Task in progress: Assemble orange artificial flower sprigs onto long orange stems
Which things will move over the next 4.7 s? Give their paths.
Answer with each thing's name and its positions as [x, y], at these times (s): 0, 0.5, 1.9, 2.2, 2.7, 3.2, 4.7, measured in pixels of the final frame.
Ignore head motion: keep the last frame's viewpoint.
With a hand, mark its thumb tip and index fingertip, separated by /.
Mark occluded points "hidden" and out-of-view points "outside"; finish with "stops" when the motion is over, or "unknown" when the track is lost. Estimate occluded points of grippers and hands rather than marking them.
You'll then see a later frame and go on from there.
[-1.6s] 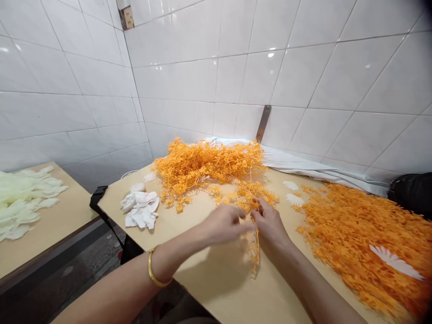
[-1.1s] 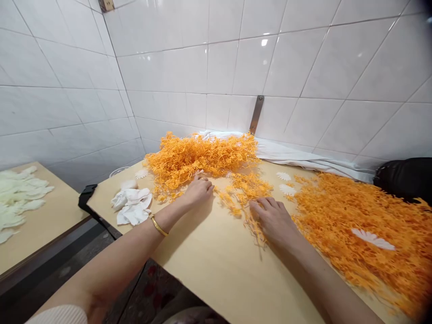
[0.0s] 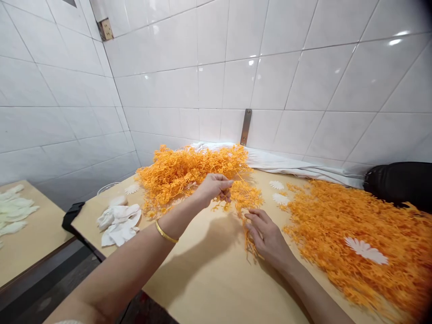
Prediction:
long orange stem with flower sprigs: [244, 216] [251, 218] [241, 220] [238, 225] [245, 243] [256, 275] [262, 276]
left hand: [235, 181]/[229, 186] [248, 239]/[239, 216] [224, 204]/[227, 202] [230, 219]/[230, 226] [241, 260]/[238, 242] [256, 244]/[259, 244] outside
right hand: [250, 223]/[244, 217] [280, 204]/[274, 213] [269, 220]/[259, 211] [249, 228]/[240, 219] [264, 249]/[252, 241] outside/[275, 310] [309, 297]/[293, 279]

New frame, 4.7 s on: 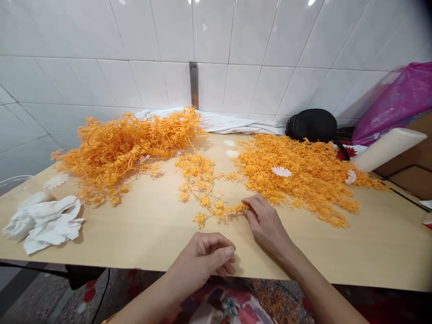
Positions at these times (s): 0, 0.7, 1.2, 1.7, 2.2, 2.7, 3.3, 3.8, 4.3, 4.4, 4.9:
long orange stem with flower sprigs: [219, 211] [234, 205] [219, 168] [218, 170] [222, 171] [220, 173] [219, 173] [218, 174] [221, 175] [223, 176] [227, 176]
left hand: [236, 249]/[237, 258] [247, 206]/[246, 205] [233, 170]/[232, 167] [225, 170]/[224, 166] [226, 173]/[224, 168] [225, 175]/[225, 170] [217, 171]/[217, 166] [223, 172]/[223, 170] [224, 170]/[222, 171] [228, 172]/[225, 173] [237, 171]/[238, 179]
right hand: [249, 210]/[240, 204] [262, 217]/[253, 212] [235, 171]/[241, 180] [230, 177]/[230, 180] [228, 178]/[237, 185] [228, 175]/[233, 186] [233, 173]/[231, 175] [218, 196]/[226, 206] [238, 171]/[236, 169] [233, 174]/[235, 168] [239, 169]/[241, 178]

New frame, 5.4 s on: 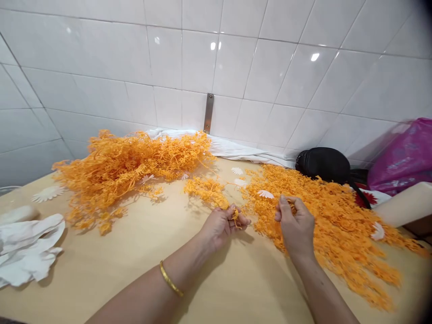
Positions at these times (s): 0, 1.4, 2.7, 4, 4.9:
left hand: [234, 207]/[239, 212] [244, 210]/[244, 221] [239, 207]/[236, 210] [228, 204]/[226, 205] [242, 219]/[243, 218]
right hand: [284, 197]/[282, 203] [261, 211]/[258, 208] [244, 214]/[242, 222] [236, 230]/[231, 233] [235, 205]/[230, 205]

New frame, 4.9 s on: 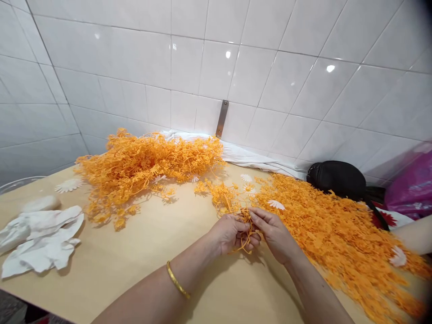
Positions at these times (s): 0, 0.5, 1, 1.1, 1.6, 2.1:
left hand: [253, 228]/[255, 227] [252, 227]/[249, 225] [253, 217]/[250, 222] [257, 222]/[251, 222] [261, 225]/[256, 231] [261, 219]/[260, 226]
right hand: [249, 213]/[242, 213] [253, 211]/[254, 213] [258, 214]/[259, 221] [257, 212]/[258, 221] [253, 212]/[258, 225] [297, 202]/[295, 200]

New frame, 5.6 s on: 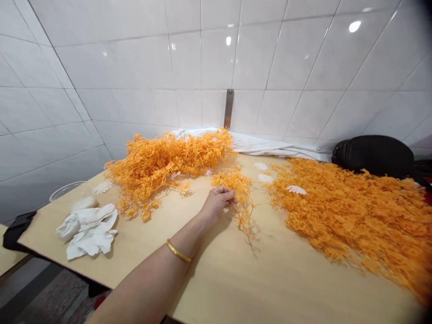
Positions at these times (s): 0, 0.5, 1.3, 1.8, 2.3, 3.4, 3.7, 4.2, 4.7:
long orange stem with flower sprigs: [242, 207] [241, 206] [252, 204] [246, 207] [238, 204] [237, 208] [237, 207] [245, 206] [243, 202]
left hand: [235, 191]/[230, 195] [235, 191]/[231, 195] [243, 187]/[238, 193] [235, 185]/[231, 189] [229, 180]/[229, 185] [227, 180]/[229, 185] [225, 175]/[228, 189] [247, 188]/[246, 196] [236, 178]/[245, 194]

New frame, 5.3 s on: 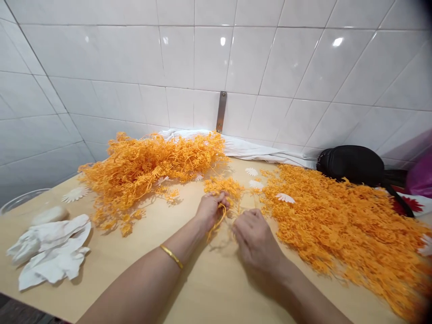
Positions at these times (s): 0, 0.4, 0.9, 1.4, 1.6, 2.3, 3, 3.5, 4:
long orange stem with flower sprigs: [224, 214] [231, 225] [234, 227] [239, 229] [231, 212] [236, 226] [226, 224] hidden hidden
left hand: [231, 196]/[230, 198] [241, 207]/[233, 211] [241, 216]/[237, 215] [244, 215]/[240, 217] [233, 202]/[228, 206] [240, 202]/[240, 214] [233, 193]/[229, 200] unknown
right hand: [236, 227]/[237, 237] [262, 205]/[256, 201] [242, 211]/[251, 222] [246, 219]/[247, 228] [234, 237]/[232, 247] [247, 210]/[247, 218] [254, 221]/[258, 233] [260, 222]/[255, 210] [234, 214]/[229, 214]

